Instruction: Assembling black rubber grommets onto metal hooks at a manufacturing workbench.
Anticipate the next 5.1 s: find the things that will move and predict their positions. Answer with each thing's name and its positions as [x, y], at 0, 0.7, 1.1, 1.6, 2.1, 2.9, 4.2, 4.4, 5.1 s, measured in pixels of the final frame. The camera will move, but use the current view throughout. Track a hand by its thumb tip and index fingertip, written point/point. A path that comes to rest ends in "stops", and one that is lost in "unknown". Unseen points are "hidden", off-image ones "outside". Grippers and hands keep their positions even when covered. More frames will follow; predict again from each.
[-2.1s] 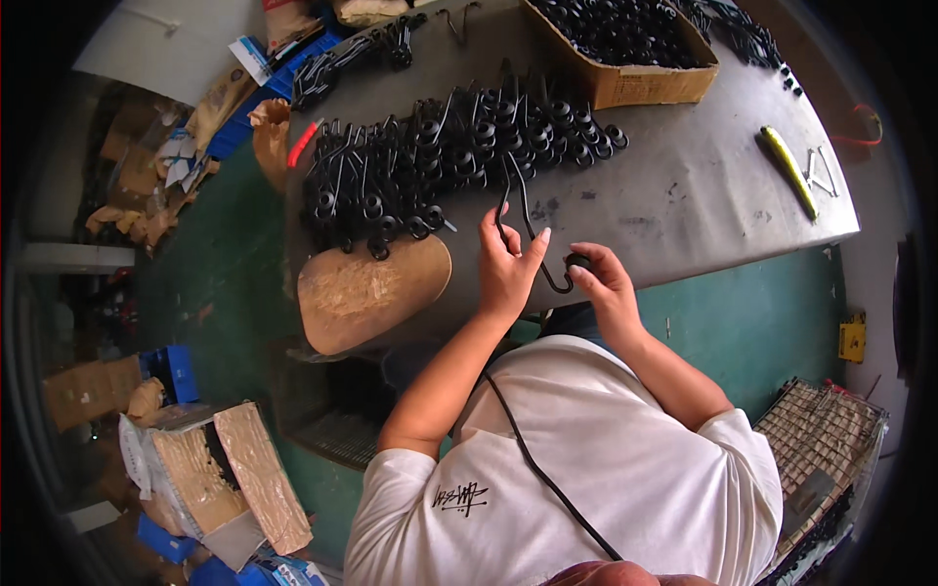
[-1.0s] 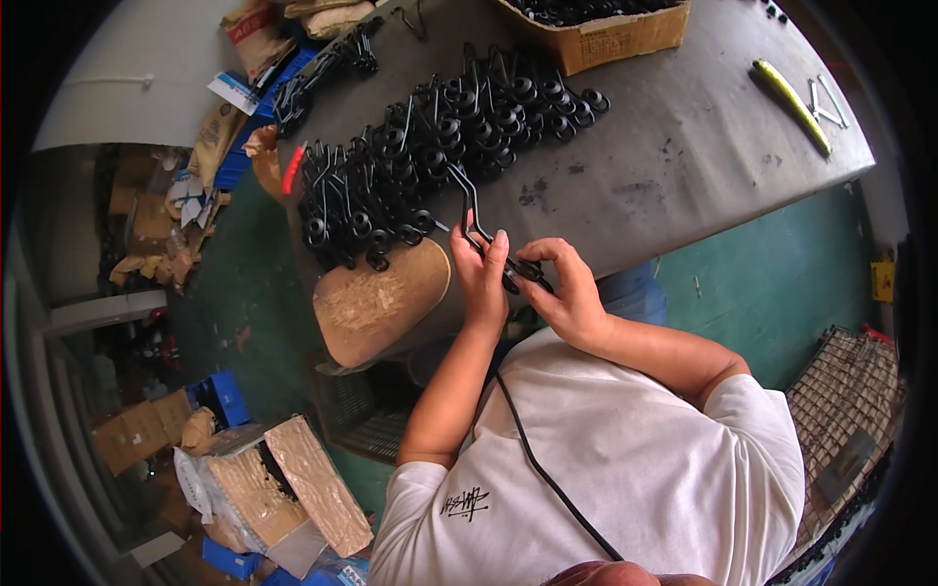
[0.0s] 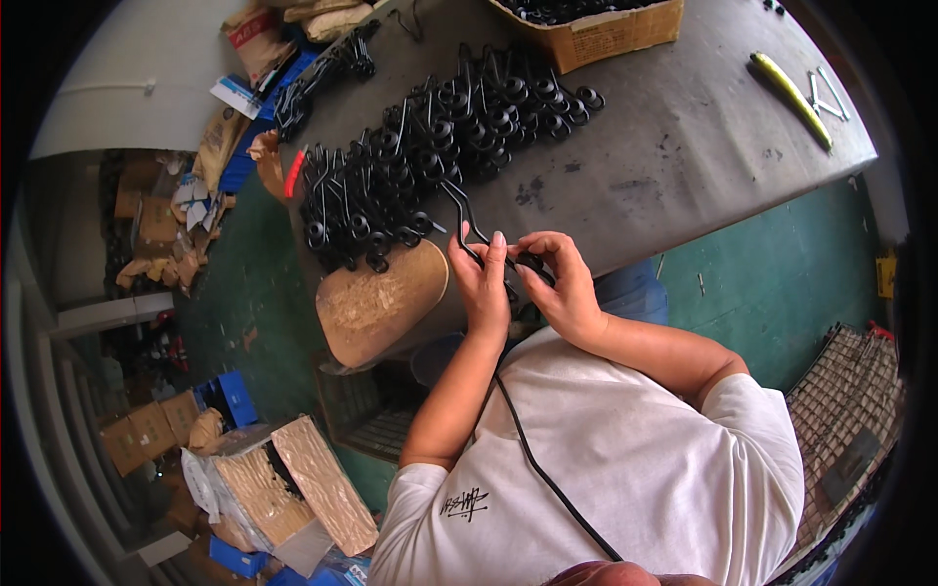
black wire hook with grommets: [481, 245] [486, 239] [474, 244] [343, 167] hidden hidden hidden hidden hidden
left hand: [497, 238]/[469, 224] [499, 233]/[471, 227] [488, 238]/[463, 230] [362, 167]/[316, 169] [446, 161]/[417, 135] [595, 213]/[598, 180] [634, 204]/[641, 166] stops
right hand: [525, 270]/[531, 249] [524, 273]/[528, 249] [512, 281]/[505, 260] [498, 211]/[477, 181] unknown

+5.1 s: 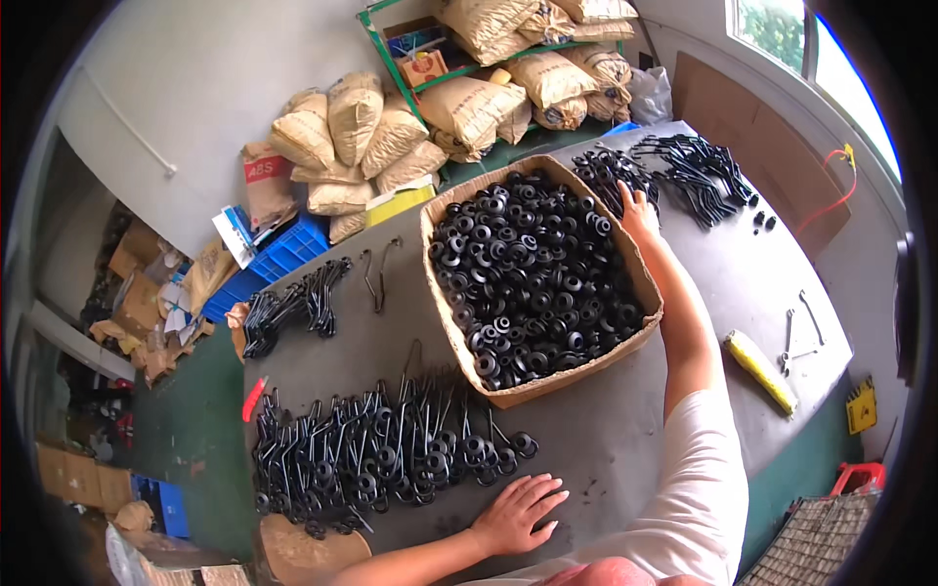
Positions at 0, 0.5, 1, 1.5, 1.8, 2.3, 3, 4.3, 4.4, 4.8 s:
bunch of black wire hooks: [613, 176] [616, 185] [679, 276] [683, 383] [617, 470] [584, 485] [591, 438] stops
left hand: [551, 523]/[564, 492] [553, 521]/[564, 490] [552, 509]/[562, 483] [558, 503]/[559, 473] [494, 510]/[481, 466] [545, 557]/[531, 510] [557, 540]/[567, 509] [534, 550]/[542, 509] [538, 547]/[548, 505] [542, 541]/[550, 500]
right hand: [618, 218]/[617, 176] [635, 229]/[633, 190] [676, 320]/[696, 279] [695, 426]/[713, 383] [680, 483]/[647, 452] [603, 456]/[583, 469] [655, 356]/[637, 334] [576, 242]/[574, 219] [593, 232]/[594, 213] [659, 226]/[657, 232]

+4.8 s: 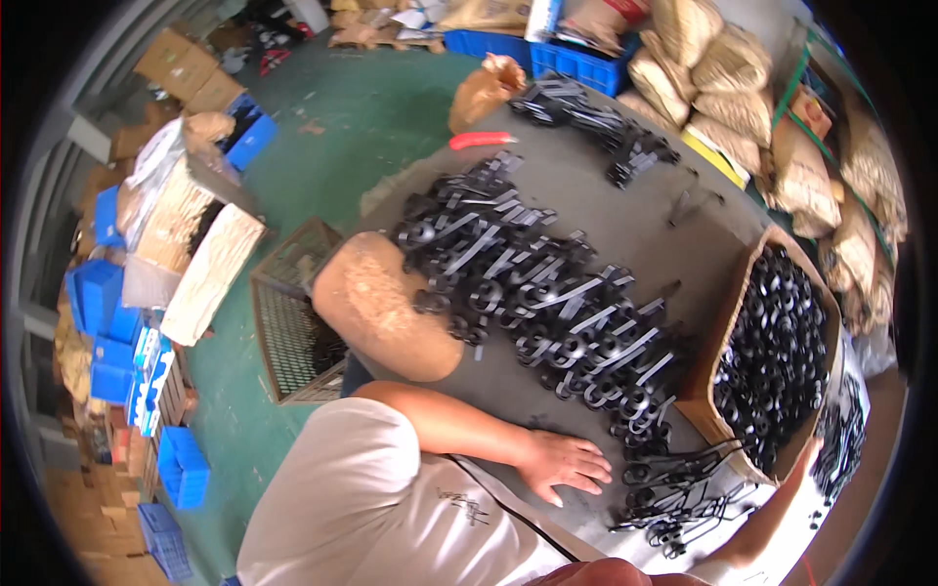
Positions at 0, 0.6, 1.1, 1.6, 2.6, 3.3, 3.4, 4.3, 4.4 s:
small bunch of black wire hooks: hidden [780, 540] [675, 521] [685, 518] stops
yellow tape-wrapped bar: outside outside hidden hidden [725, 557] [731, 569] [727, 559] [475, 439] [475, 442]
black wire hook with grommets: hidden hidden hidden hidden hidden [367, 251] [366, 262] [388, 273] [399, 268]
left hand: [556, 504]/[602, 491] [571, 494]/[603, 485] [427, 411]/[435, 406] [386, 291]/[381, 269] [469, 179]/[478, 160] [355, 216]/[371, 219] [362, 234]/[376, 236] [387, 250]/[394, 249] [397, 256]/[400, 251]
right hand: [807, 442]/[801, 441] [744, 577]/[767, 560] [650, 492]/[637, 477] [644, 441]/[657, 409] [716, 562]/[737, 557] outside/[739, 576] [723, 576]/[734, 568] [484, 430]/[456, 424] [464, 445]/[459, 431]

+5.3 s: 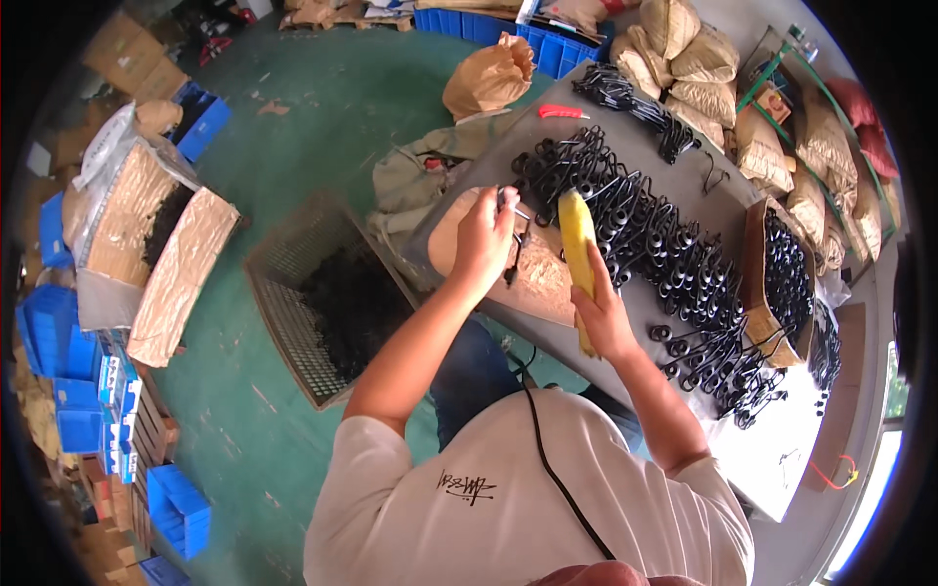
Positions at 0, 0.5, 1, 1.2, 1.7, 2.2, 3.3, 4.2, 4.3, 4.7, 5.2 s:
yellow tape-wrapped bar: [580, 267] [552, 281] [547, 279] [591, 294] [572, 303] [567, 302] [586, 338] [587, 263] [590, 248] [544, 265] [571, 289]
black wire hook with grommets: [514, 230] [524, 234] [518, 238] [480, 247] hidden hidden hidden hidden hidden hidden hidden
black wire hook with grommets: hidden hidden hidden hidden hidden hidden [514, 241] [499, 230] [498, 234] [481, 231] hidden
left hand: [517, 201]/[511, 202] [540, 232]/[522, 230] [530, 240]/[513, 238] [458, 219]/[457, 216] [308, 291]/[304, 293] [588, 185]/[591, 169] [512, 203]/[532, 197] [507, 218]/[492, 218] [507, 223]/[489, 223] [476, 221]/[463, 224] [466, 193]/[455, 168]
right hand: [576, 293]/[591, 246] [554, 312]/[554, 265] [550, 311]/[551, 268] [585, 322]/[599, 278] [575, 339]/[582, 295] [571, 336]/[575, 291] [586, 362]/[584, 320] [582, 303]/[601, 256] [580, 296]/[607, 245] [545, 297]/[553, 250] [572, 317]/[579, 274]

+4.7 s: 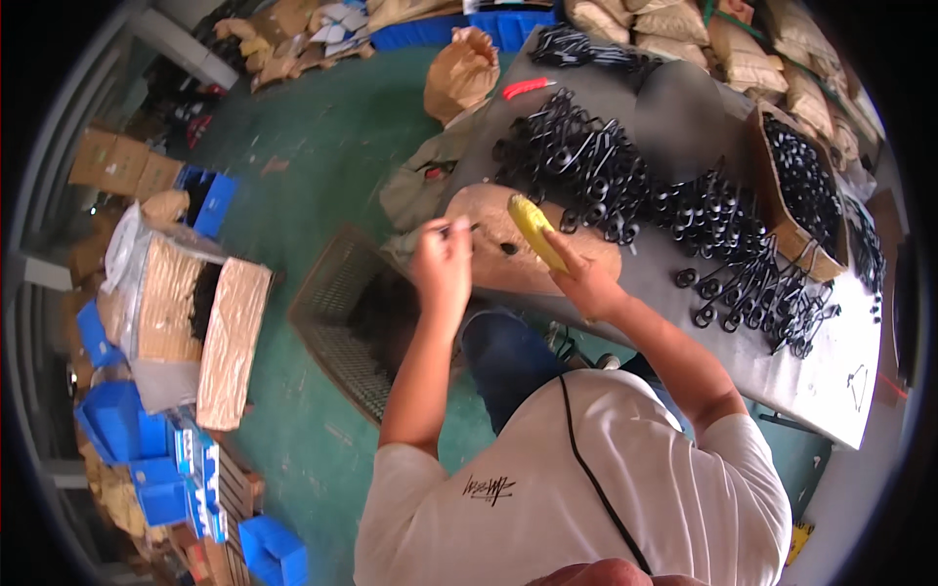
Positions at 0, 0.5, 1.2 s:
yellow tape-wrapped bar: [547, 245] [581, 260] [589, 297]
left hand: [463, 224]/[454, 231] [446, 201]/[429, 182] [591, 153]/[588, 148]
right hand: [557, 276]/[551, 228] [591, 288]/[585, 243] [598, 325]/[589, 282]

